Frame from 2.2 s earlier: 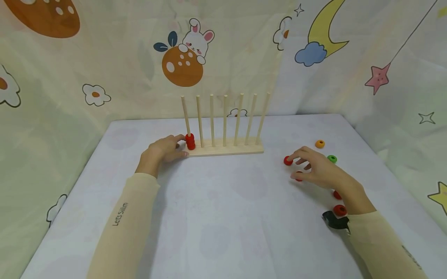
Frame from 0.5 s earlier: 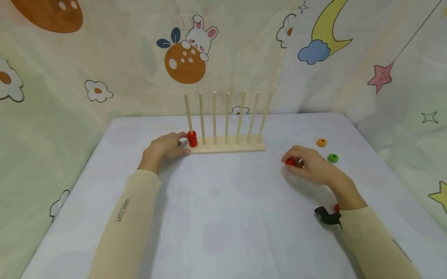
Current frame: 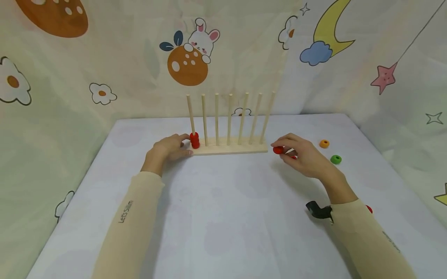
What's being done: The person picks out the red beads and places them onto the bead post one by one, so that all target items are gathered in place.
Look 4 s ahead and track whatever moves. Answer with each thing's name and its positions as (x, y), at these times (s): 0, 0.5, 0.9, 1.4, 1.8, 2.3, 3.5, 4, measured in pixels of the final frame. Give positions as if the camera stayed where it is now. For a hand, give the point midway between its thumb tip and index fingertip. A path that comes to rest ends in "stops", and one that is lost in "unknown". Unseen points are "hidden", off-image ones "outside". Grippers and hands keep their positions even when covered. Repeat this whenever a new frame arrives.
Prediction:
red wooden bead: (278, 150) (265, 142) (255, 136) (248, 127) (241, 121) (229, 117) (194, 99) (189, 94)
right hand: (279, 153) (265, 145) (255, 140) (247, 127) (242, 122) (230, 118) (195, 100) (189, 94)

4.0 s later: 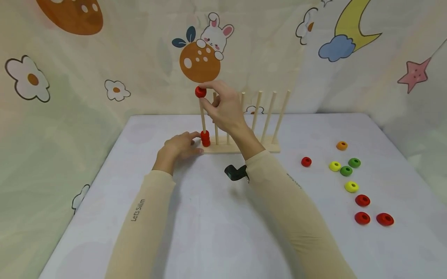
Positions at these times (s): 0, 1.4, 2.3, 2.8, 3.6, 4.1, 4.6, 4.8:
red wooden bead: (200, 91) (204, 129) stops
right hand: (201, 92) (228, 123) (264, 140) (278, 144) (291, 149) (297, 152) (299, 154) (301, 155)

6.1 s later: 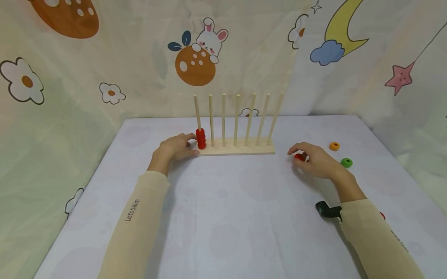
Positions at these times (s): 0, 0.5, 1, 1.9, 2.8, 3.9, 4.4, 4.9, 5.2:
red wooden bead: (300, 157) (289, 153) (277, 148) (259, 142) (237, 132) (215, 123) (205, 112) (200, 102) (199, 97)
right hand: (295, 159) (289, 155) (277, 151) (259, 145) (237, 135) (214, 124) (205, 113) (200, 102) (198, 97)

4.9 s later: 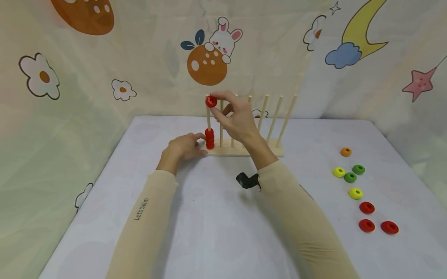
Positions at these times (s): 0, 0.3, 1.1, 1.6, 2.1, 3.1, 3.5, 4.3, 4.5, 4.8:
red wooden bead: (211, 102) (210, 97) (209, 126) stops
right hand: (212, 102) (210, 97) (207, 94) (232, 116) (258, 142) (301, 162) (314, 164) (341, 178) (345, 183) (359, 191)

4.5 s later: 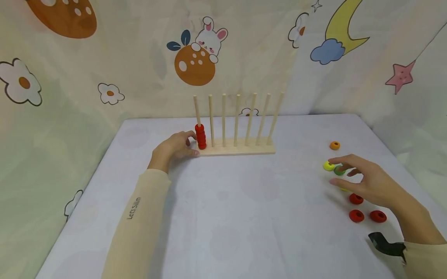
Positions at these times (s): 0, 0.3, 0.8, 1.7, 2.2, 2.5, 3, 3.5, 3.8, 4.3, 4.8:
red wooden bead: (378, 216) (378, 216) (378, 216) (376, 214) (376, 196) (374, 185) (357, 176) (336, 167) (325, 162) (306, 154) (285, 142)
right hand: (334, 175) (348, 183) (360, 199) (370, 211) (371, 195) (369, 188) (357, 181) (337, 173) (325, 168) (307, 157) (287, 145)

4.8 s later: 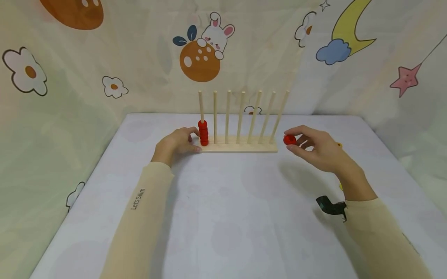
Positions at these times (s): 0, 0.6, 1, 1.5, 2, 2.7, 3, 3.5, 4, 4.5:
red wooden bead: (290, 139) (271, 129) (262, 123) (251, 121) (237, 118) (220, 107) (215, 103) (206, 95) (200, 89) (202, 119)
right hand: (290, 144) (272, 133) (262, 126) (250, 123) (238, 120) (222, 107) (216, 104) (206, 96) (200, 89) (202, 92)

